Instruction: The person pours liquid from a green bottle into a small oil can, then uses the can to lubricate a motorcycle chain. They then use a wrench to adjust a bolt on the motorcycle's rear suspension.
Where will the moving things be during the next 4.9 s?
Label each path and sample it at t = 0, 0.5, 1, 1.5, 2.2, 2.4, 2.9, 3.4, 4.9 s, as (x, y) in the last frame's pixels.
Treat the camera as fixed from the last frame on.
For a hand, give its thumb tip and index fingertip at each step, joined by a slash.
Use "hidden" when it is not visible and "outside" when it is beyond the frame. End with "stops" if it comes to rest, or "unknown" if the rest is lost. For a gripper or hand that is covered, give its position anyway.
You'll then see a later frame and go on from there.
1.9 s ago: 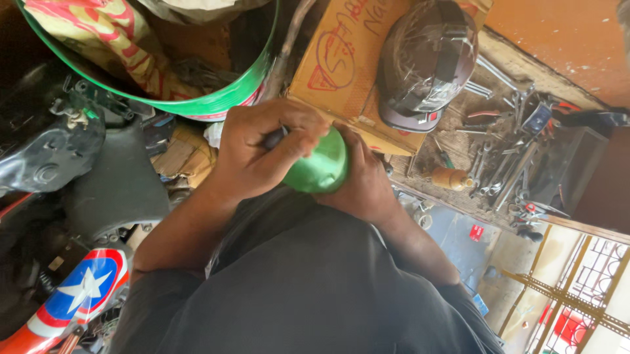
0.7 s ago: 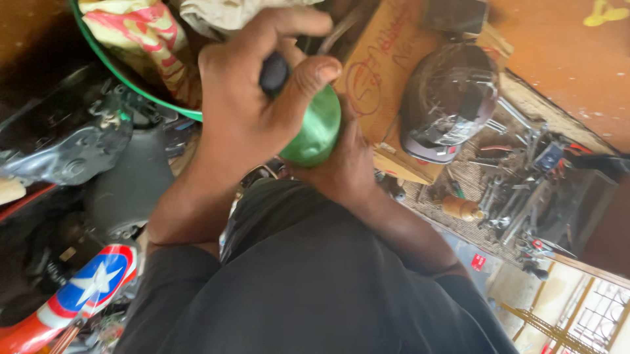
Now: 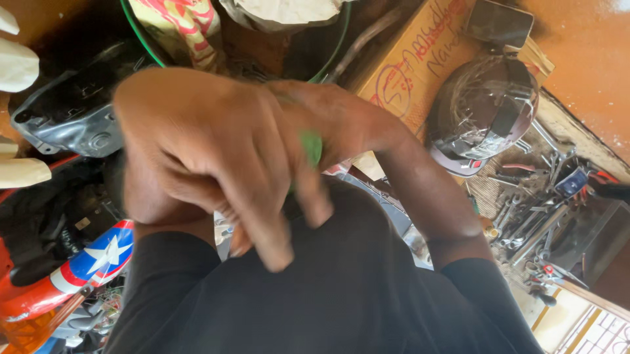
green plastic bottle: (309, 148) (219, 36) hidden hidden hidden hidden hidden hidden hidden
small yellow oil can: (486, 228) (486, 228) (486, 228) (486, 228) (488, 251) (484, 291) (432, 351) outside outside
oil can nozzle cap: hidden (352, 105) hidden hidden (485, 305) (511, 329) outside outside outside
left hand: (298, 258)/(321, 254) (282, 28)/(285, 22) (371, 159)/(374, 156) (473, 232)/(485, 226) (473, 258)/(497, 242) (466, 294)/(491, 284) (416, 348)/outside outside outside
right hand: (316, 183)/(261, 101) (333, 103)/(334, 71) (394, 235)/(398, 224) (443, 217)/(450, 212) (486, 311)/(487, 307) (501, 335)/(516, 333) outside outside outside

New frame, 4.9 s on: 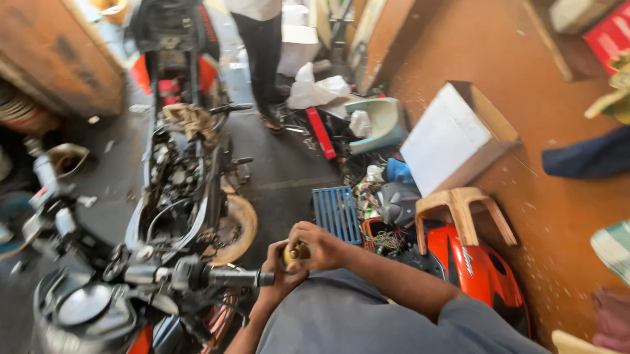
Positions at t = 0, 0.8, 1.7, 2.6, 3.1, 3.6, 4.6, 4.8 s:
small yellow oil can: (294, 256) (240, 246) (242, 189) (250, 157) (250, 156) (248, 160) (228, 168) (229, 174)
oil can nozzle cap: (293, 254) (233, 223) hidden (255, 122) (251, 127) (249, 130) (229, 169) (227, 174)
left hand: (306, 266)/(287, 240) (260, 235)/(228, 240) (260, 185)/(227, 178) (266, 158)/(236, 150) (269, 155)/(237, 145) (268, 159)/(238, 147) (243, 158)/(210, 160) (238, 171)/(202, 171)
right hand: (293, 268)/(292, 250) (249, 228)/(226, 221) (252, 159)/(230, 151) (263, 136)/(245, 117) (264, 132)/(240, 122) (262, 139)/(245, 124) (247, 183)/(214, 161) (243, 187)/(215, 170)

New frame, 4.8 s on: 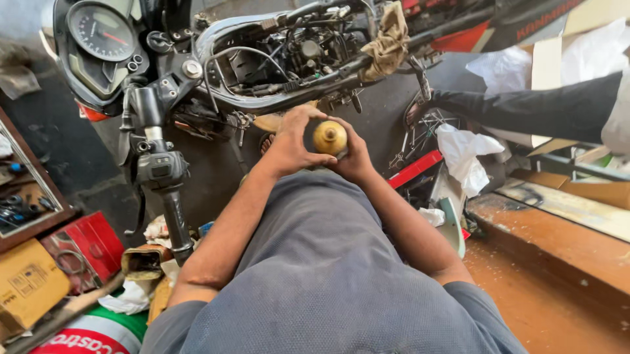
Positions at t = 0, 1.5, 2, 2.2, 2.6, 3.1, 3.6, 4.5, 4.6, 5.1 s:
small yellow oil can: (330, 138) (354, 99) (367, 104) (365, 108) (339, 111) (334, 110) stops
oil can nozzle cap: (330, 135) (344, 92) (359, 101) (356, 105) (330, 101) (324, 98) stops
grey fuel hose with filter: (251, 50) (251, 50) (251, 50) (251, 50) (256, 72) stops
left hand: (332, 159)/(321, 115) (203, 131)/(230, 111) (229, 87)/(251, 81) (279, 68)/(288, 79) (310, 76)/(315, 83) (308, 73)/(316, 78) (310, 76)/(317, 80) stops
right hand: (317, 158)/(332, 119) (355, 123)/(352, 83) (368, 126)/(366, 86) (368, 129)/(364, 92) (335, 130)/(339, 98) (326, 126)/(338, 102) (330, 126)/(343, 103) (331, 126)/(344, 107) stops

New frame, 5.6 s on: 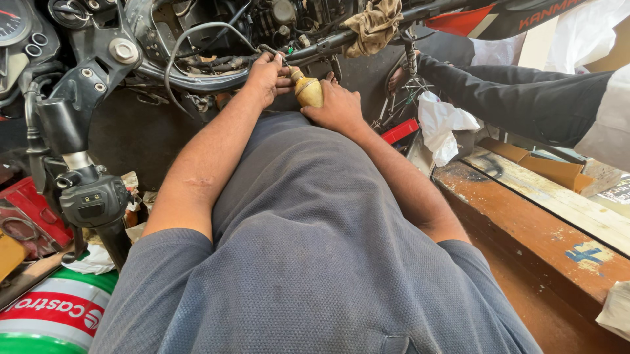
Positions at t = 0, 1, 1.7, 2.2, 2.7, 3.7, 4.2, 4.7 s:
small yellow oil can: (308, 92) (307, 91) (308, 93) (307, 94) (308, 94) (316, 103) stops
grey fuel hose with filter: (219, 25) (219, 23) (221, 24) (220, 27) (214, 28) (206, 30) (208, 28) (211, 28)
left hand: (282, 48)/(290, 51) (282, 49)/(289, 49) (286, 51)/(293, 53) (285, 55)/(292, 56) (287, 49)/(289, 59) (287, 61)/(289, 65) stops

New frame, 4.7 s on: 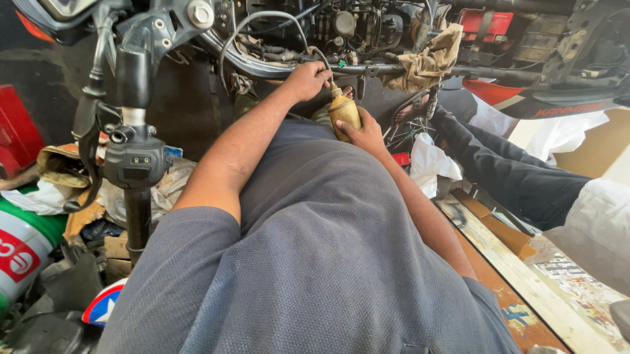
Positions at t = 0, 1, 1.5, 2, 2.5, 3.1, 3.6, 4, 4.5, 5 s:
small yellow oil can: (344, 116) (319, 138) (316, 140) (314, 144) (316, 139) (336, 121) (340, 114) stops
oil can nozzle cap: (336, 91) (312, 111) (305, 120) (303, 124) (306, 117) (328, 97) (331, 90) stops
grey fuel hose with filter: (276, 14) (261, 40) (254, 47) (252, 49) (256, 44) (273, 22) (278, 15) stops
left hand: (337, 69)/(334, 75) (306, 97)/(309, 100) (301, 103)/(307, 104) (300, 105)/(306, 106) (302, 101)/(308, 104) (326, 78)/(325, 83) (338, 74)/(338, 79) stops
right hand: (338, 121)/(350, 107) (319, 143)/(318, 126) (317, 146)/(312, 130) (316, 149)/(309, 136) (318, 144)/(311, 130) (334, 126)/(345, 114) (335, 118)/(351, 105) stops

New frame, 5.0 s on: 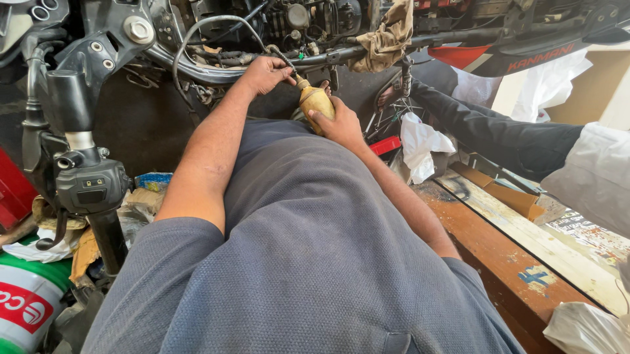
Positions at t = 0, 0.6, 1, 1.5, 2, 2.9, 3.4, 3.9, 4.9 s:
small yellow oil can: (316, 106) (335, 102) (365, 106) (362, 128) (377, 157) (266, 161) (251, 211) (271, 252) (192, 248)
oil can nozzle cap: (302, 84) (323, 74) (366, 86) (365, 125) (385, 159) (268, 164) (254, 219) (270, 253) (189, 257)
grey fuel hose with filter: (228, 18) (212, 10) stops
dirty beige rag: (386, 41) (386, 41) (386, 41) (386, 41) (384, 36) (242, 126) (263, 188) (267, 224) (209, 227)
left hand: (300, 65)/(304, 69) (289, 71)/(292, 74) (256, 126)/(253, 122) (309, 117)/(308, 104) (385, 75)/(382, 66) (276, 160)/(254, 132) (268, 197)/(237, 207) (276, 236)/(262, 256) (199, 229)/(177, 250)
right hand: (311, 111)/(327, 98) (334, 107)/(342, 93) (362, 124)/(365, 85) (354, 143)/(363, 112) (367, 167)/(387, 144) (278, 182)/(258, 144) (269, 142)/(257, 129) outside outside

